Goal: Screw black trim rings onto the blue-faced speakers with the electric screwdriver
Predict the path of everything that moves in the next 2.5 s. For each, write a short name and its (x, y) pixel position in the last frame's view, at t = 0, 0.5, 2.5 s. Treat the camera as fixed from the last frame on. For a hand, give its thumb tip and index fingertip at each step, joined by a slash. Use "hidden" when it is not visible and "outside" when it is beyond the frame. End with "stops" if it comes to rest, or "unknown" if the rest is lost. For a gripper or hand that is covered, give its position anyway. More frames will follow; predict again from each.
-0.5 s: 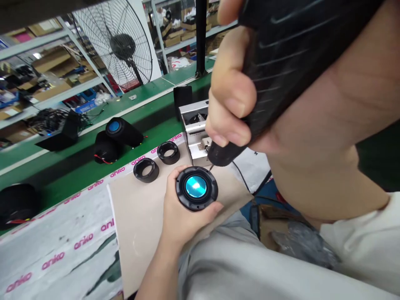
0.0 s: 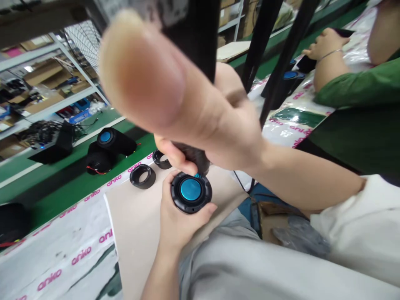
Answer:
black electric screwdriver: (239, 69) (235, 55) hidden
left hand: (217, 202)/(178, 171) (205, 211)/(172, 164) (209, 214)/(191, 173)

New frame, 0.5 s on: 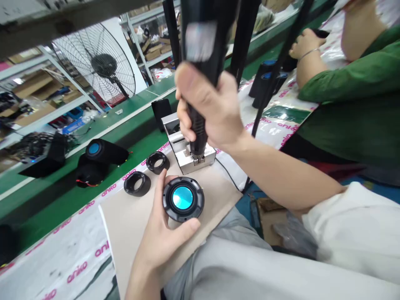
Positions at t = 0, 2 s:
left hand: (197, 216)/(164, 171) (201, 220)/(183, 178)

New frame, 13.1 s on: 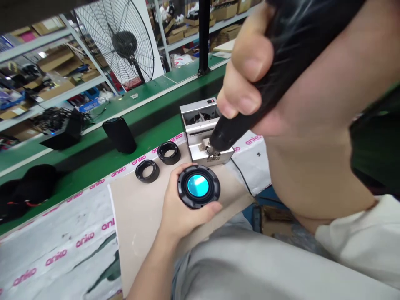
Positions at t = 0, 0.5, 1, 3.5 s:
black electric screwdriver: (284, 62) (290, 51) hidden hidden

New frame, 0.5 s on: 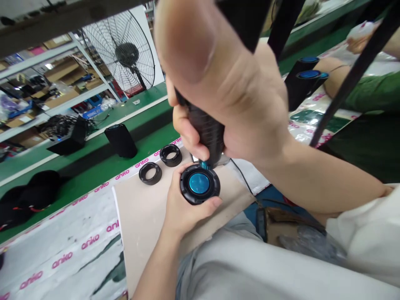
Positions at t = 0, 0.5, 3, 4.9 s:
black electric screwdriver: (265, 66) (268, 57) hidden hidden
blue-faced black speaker: (199, 183) (199, 181) (198, 187) (187, 195)
left hand: (222, 196)/(194, 166) (219, 194)/(188, 163) (218, 199)/(191, 172) (225, 221)/(194, 165)

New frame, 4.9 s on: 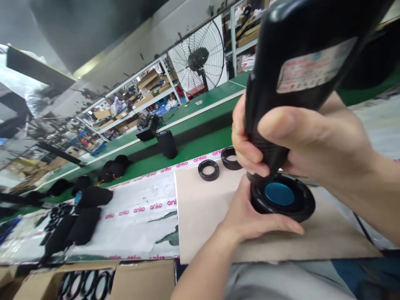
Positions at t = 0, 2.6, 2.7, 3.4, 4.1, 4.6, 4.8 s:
black electric screwdriver: (291, 83) hidden hidden (242, 188) (225, 192) (233, 174) (220, 189)
blue-faced black speaker: (281, 197) (178, 142) stops
blue-faced black speaker: (167, 144) (205, 205) (207, 205) (216, 206) (210, 206) (211, 204) (214, 206)
black trim ring: (209, 169) hidden hidden (227, 195) (217, 203) (216, 203) (220, 205)
left hand: (329, 246)/(273, 172) (228, 221)/(182, 184) (226, 218)/(182, 186) (234, 232)/(199, 188) (232, 227)/(182, 187) (235, 217)/(186, 187) (235, 224)/(195, 185)

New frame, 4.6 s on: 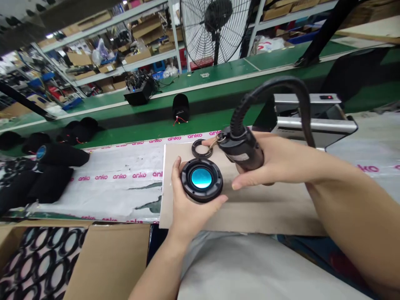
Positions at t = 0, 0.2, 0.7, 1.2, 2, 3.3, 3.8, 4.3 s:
black electric screwdriver: (242, 150) (222, 165) (274, 139) (246, 161) (222, 165) hidden outside hidden
blue-faced black speaker: (202, 179) (205, 182) (203, 180) (199, 178) (200, 176) (210, 173) (272, 173) (271, 173)
black trim ring: (202, 180) (205, 182) (230, 142) (211, 167) (200, 176) (210, 173) (272, 173) (271, 173)
left hand: (225, 194)/(179, 158) (224, 200)/(190, 158) (228, 201)/(182, 156) (218, 198)/(192, 152) (223, 204)/(188, 150) (229, 183)/(205, 152) (302, 198)/(268, 150) (299, 195)/(267, 150)
right hand: (223, 187)/(204, 148) (218, 197)/(191, 159) (227, 159)/(233, 124) (210, 184)/(213, 151) (206, 195)/(197, 157) unknown

